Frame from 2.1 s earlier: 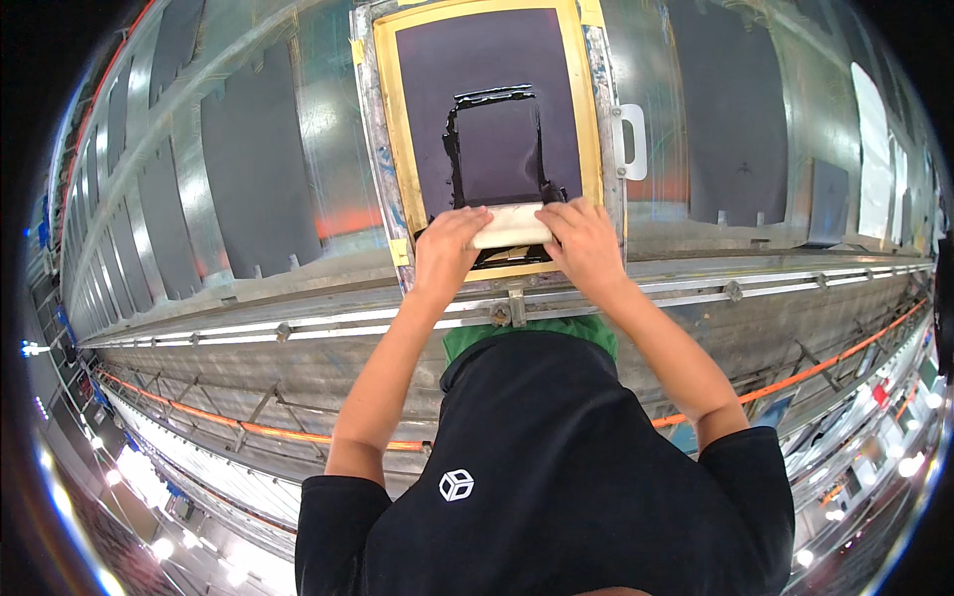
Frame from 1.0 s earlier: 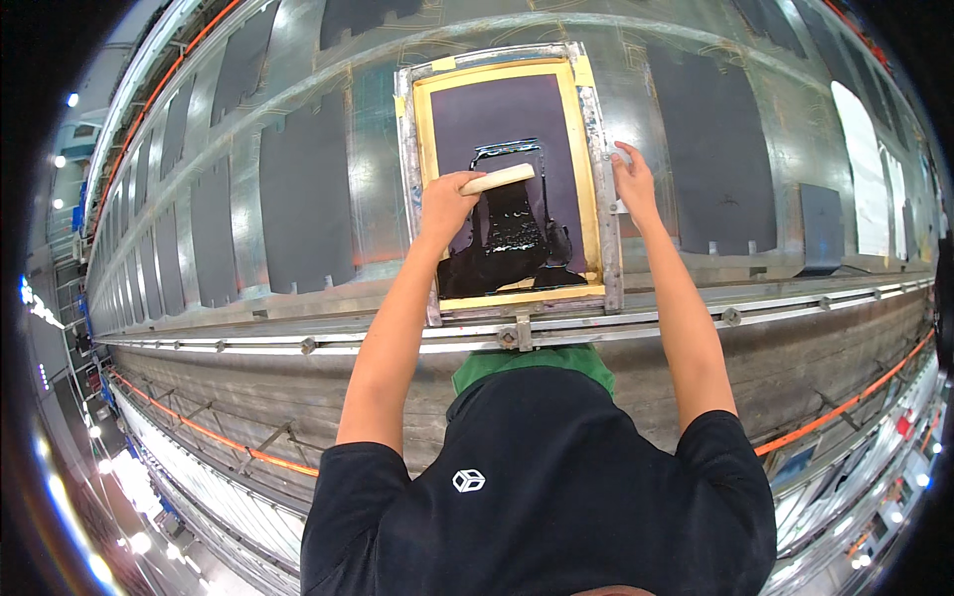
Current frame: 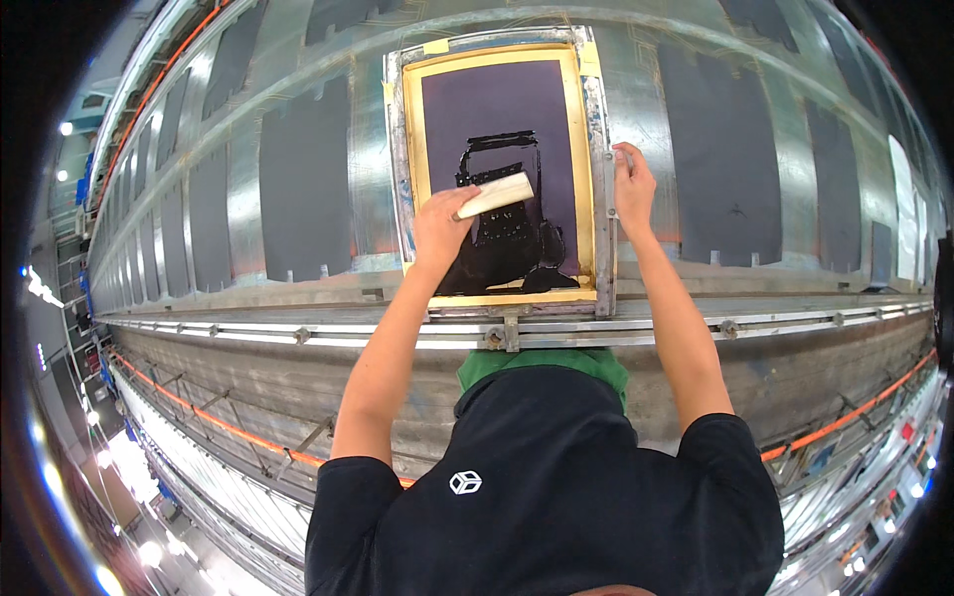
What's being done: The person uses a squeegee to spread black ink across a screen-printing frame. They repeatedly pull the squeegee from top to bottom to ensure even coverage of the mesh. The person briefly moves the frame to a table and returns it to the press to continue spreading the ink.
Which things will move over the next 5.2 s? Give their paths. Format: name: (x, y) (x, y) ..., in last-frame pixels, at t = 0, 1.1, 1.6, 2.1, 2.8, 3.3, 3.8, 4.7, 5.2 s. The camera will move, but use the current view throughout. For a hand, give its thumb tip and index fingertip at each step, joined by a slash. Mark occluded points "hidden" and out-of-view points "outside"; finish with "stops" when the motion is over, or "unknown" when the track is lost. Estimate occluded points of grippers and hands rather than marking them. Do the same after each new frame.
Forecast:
wooden-handled squeegee: (493, 197) (501, 164) (510, 271) (493, 187) (313, 244) (314, 186) (318, 277) (313, 228) (310, 267)
screen-printing frame with yellow tape: (499, 171) (496, 171) (496, 171) (501, 176) (321, 201) stops
left hand: (471, 211)/(477, 187) (478, 177)/(487, 159) (477, 274)/(494, 255) (470, 206)/(477, 183) (304, 259)/(301, 243) (300, 197)/(304, 186) (303, 279)/(307, 264) (301, 239)/(303, 225) (297, 279)/(297, 262)
right hand: (619, 152)/(616, 147) (540, 174)/(531, 157) (549, 277)/(548, 246) (617, 143)/(616, 138) (399, 165)/(404, 162) (350, 179)/(352, 157) (342, 284)/(330, 264) (393, 197)/(407, 179) (379, 161)/(380, 154)

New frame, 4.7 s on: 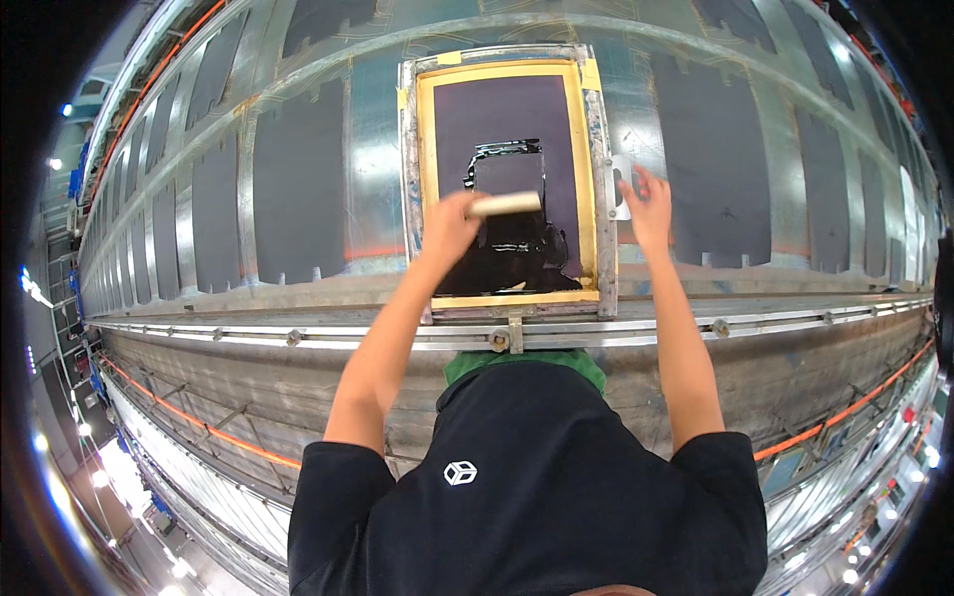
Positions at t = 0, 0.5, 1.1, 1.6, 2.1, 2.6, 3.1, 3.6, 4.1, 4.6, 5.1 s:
wooden-handled squeegee: (502, 206) (499, 253) (324, 290) (303, 203) (315, 274) (316, 256) (307, 209) (262, 257) (227, 250) (230, 245) (224, 228)
screen-printing frame with yellow tape: (505, 179) (503, 180) (322, 206) (309, 211) (309, 211) (309, 211) (333, 205) (273, 211) (238, 231) (225, 237) (225, 237)
left hand: (479, 218)/(486, 201) (466, 268)/(480, 245) (310, 308)/(311, 287) (290, 213)/(293, 200) (299, 279)/(301, 263) (298, 265)/(304, 249) (295, 221)/(297, 209) (255, 272)/(251, 256) (221, 259)/(219, 248) (222, 254)/(223, 243) (219, 238)/(219, 226)
right hand: (612, 187)/(623, 172) (618, 147)/(614, 140) (394, 172)/(400, 166) (338, 191)/(334, 168) (337, 283)/(324, 262) (338, 265)/(326, 248) (399, 176)/(411, 167) (319, 173)/(325, 168) (273, 205)/(280, 200) (242, 250)/(236, 237) (236, 233)/(230, 222)

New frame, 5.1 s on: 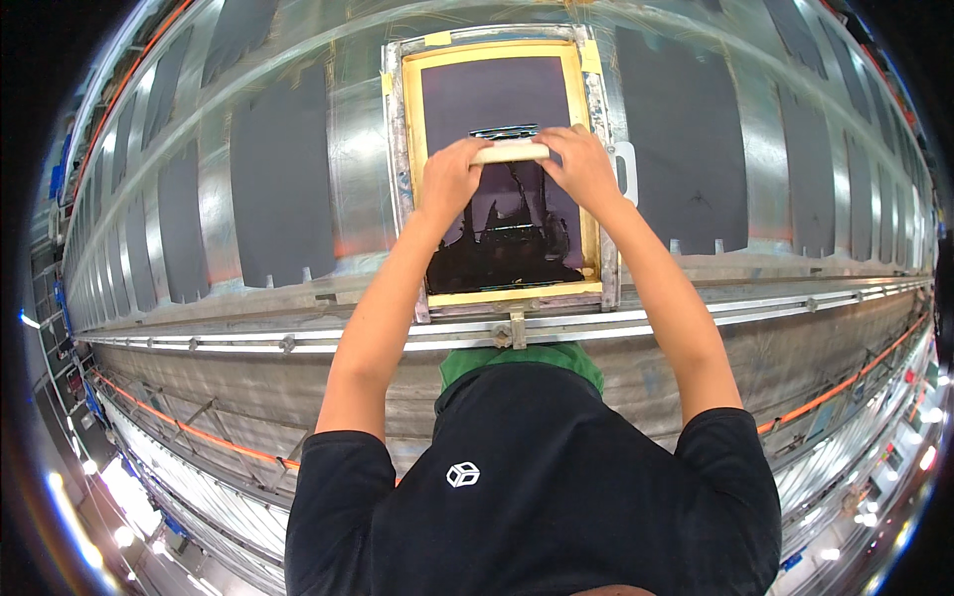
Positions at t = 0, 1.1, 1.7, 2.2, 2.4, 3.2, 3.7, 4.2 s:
wooden-handled squeegee: (508, 152) (499, 256) (312, 289) (292, 188) (301, 242) (309, 287) (292, 205) (246, 299)
screen-printing frame with yellow tape: (499, 168) (499, 162) (302, 203) (289, 206) (289, 206) (289, 206) (313, 198) (238, 220)
left hand: (477, 167)/(489, 147) (462, 271)/(478, 250) (300, 308)/(297, 286) (276, 202)/(281, 187) (285, 256)/(289, 238) (291, 293)/(294, 276) (279, 224)/(280, 206) (241, 318)/(235, 299)
right hand: (543, 166)/(537, 146) (622, 123)/(620, 121) (386, 158)/(389, 154) (314, 192)/(307, 168) (324, 249)/(310, 231) (336, 293)/(320, 273) (393, 153)/(395, 146) (281, 176)/(286, 172)

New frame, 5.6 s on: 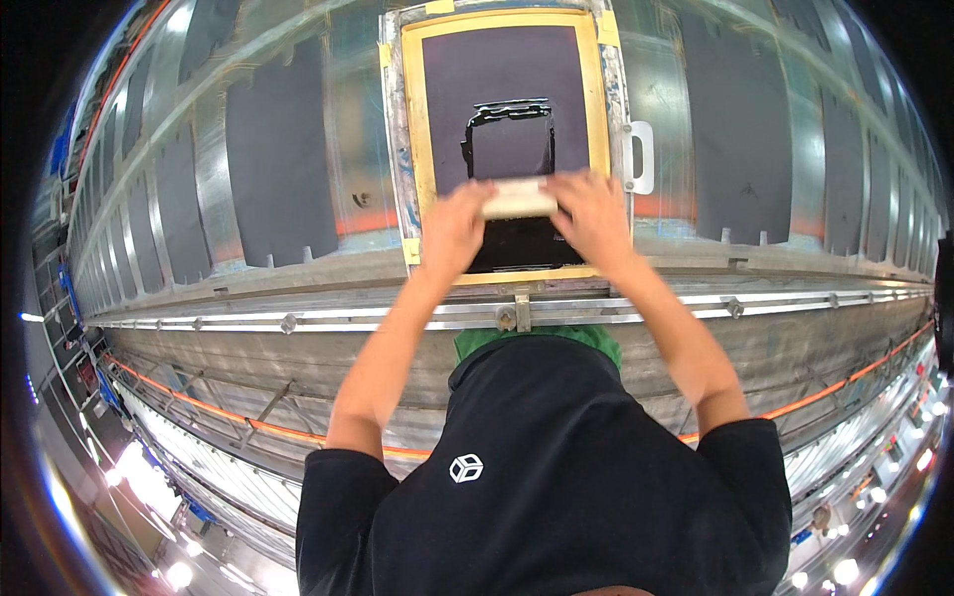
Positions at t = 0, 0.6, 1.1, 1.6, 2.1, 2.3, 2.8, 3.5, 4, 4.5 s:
wooden-handled squeegee: (516, 198) (522, 241) (510, 153) (373, 259) (315, 249) (294, 207) (298, 232) (296, 237) (277, 181) (228, 244)
screen-printing frame with yellow tape: (505, 137) (505, 137) (506, 133) (363, 153) (298, 182) (289, 187) (277, 191) (277, 191) (304, 177) (223, 204)
left hand: (476, 211)/(494, 188) (484, 248)/(502, 227) (482, 176)/(490, 154) (355, 283)/(356, 259) (296, 258)/(305, 243) (276, 219)/(284, 205) (280, 242)/(284, 223) (276, 245)/(280, 230) (264, 195)/(264, 181) (224, 257)/(216, 245)
right hand: (557, 212)/(546, 187) (559, 253)/(555, 224) (632, 111)/(628, 104) (474, 104)/(474, 100) (381, 132)/(385, 126) (365, 138)/(374, 124) (324, 239)/(310, 217) (321, 242)/(309, 226) (386, 129)/(395, 120) (266, 152)/(275, 144)

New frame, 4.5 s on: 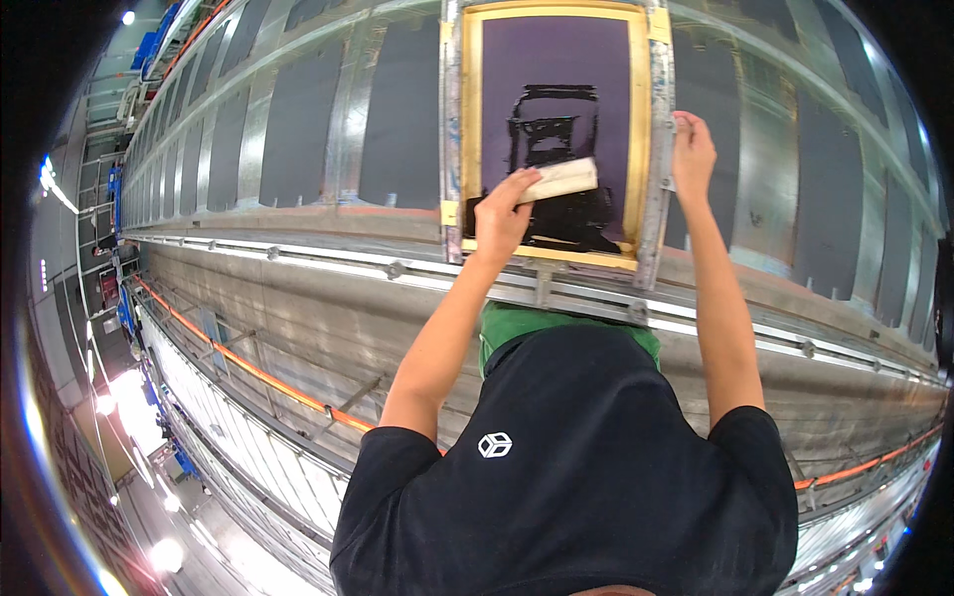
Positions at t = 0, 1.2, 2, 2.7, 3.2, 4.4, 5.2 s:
wooden-handled squeegee: (558, 180) (441, 117) (438, 157) (435, 133) (350, 213) (299, 198) (299, 214)
screen-printing frame with yellow tape: (555, 128) (425, 139) (425, 139) (448, 137) (356, 140) (307, 151) (307, 151)
left hand: (526, 194)/(537, 172) (419, 127)/(427, 112) (410, 162)/(422, 148) (414, 146)/(420, 130) (333, 231)/(337, 211) (286, 205)/(293, 190) (287, 217)/(293, 204)
right hand: (684, 116)/(680, 113) (464, 130)/(464, 111) (466, 166)/(458, 147) (559, 114)/(558, 110) (432, 101)/(435, 99) (315, 207)/(307, 190) (313, 224)/(309, 204)

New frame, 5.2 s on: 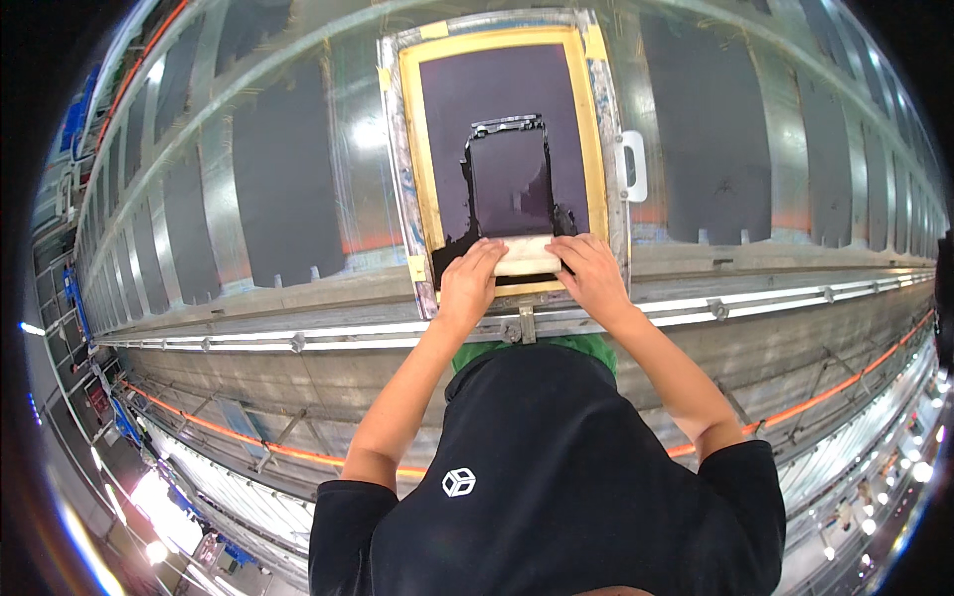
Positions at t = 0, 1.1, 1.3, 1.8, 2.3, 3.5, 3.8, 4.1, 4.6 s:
wooden-handled squeegee: (522, 256) (319, 281) (284, 295) (321, 276) (290, 189) (310, 273) (322, 280) (285, 285) (219, 301)
screen-printing frame with yellow tape: (502, 158) (323, 196) (301, 206) (296, 209) (276, 218) (276, 218) (311, 203) (255, 221) (199, 249)
left hand: (482, 264)/(502, 243) (317, 303)/(307, 285) (290, 310)/(280, 299) (306, 288)/(309, 271) (275, 204)/(277, 188) (295, 290)/(297, 271) (309, 297)/(310, 275) (282, 309)/(272, 288) (214, 311)/(213, 298)
right hand: (559, 268)/(554, 240) (424, 138)/(425, 136) (393, 150)/(396, 145) (385, 152)/(391, 146) (310, 195)/(305, 172) (357, 214)/(368, 187) (406, 140)/(411, 136) (327, 152)/(333, 146) (237, 205)/(242, 199)

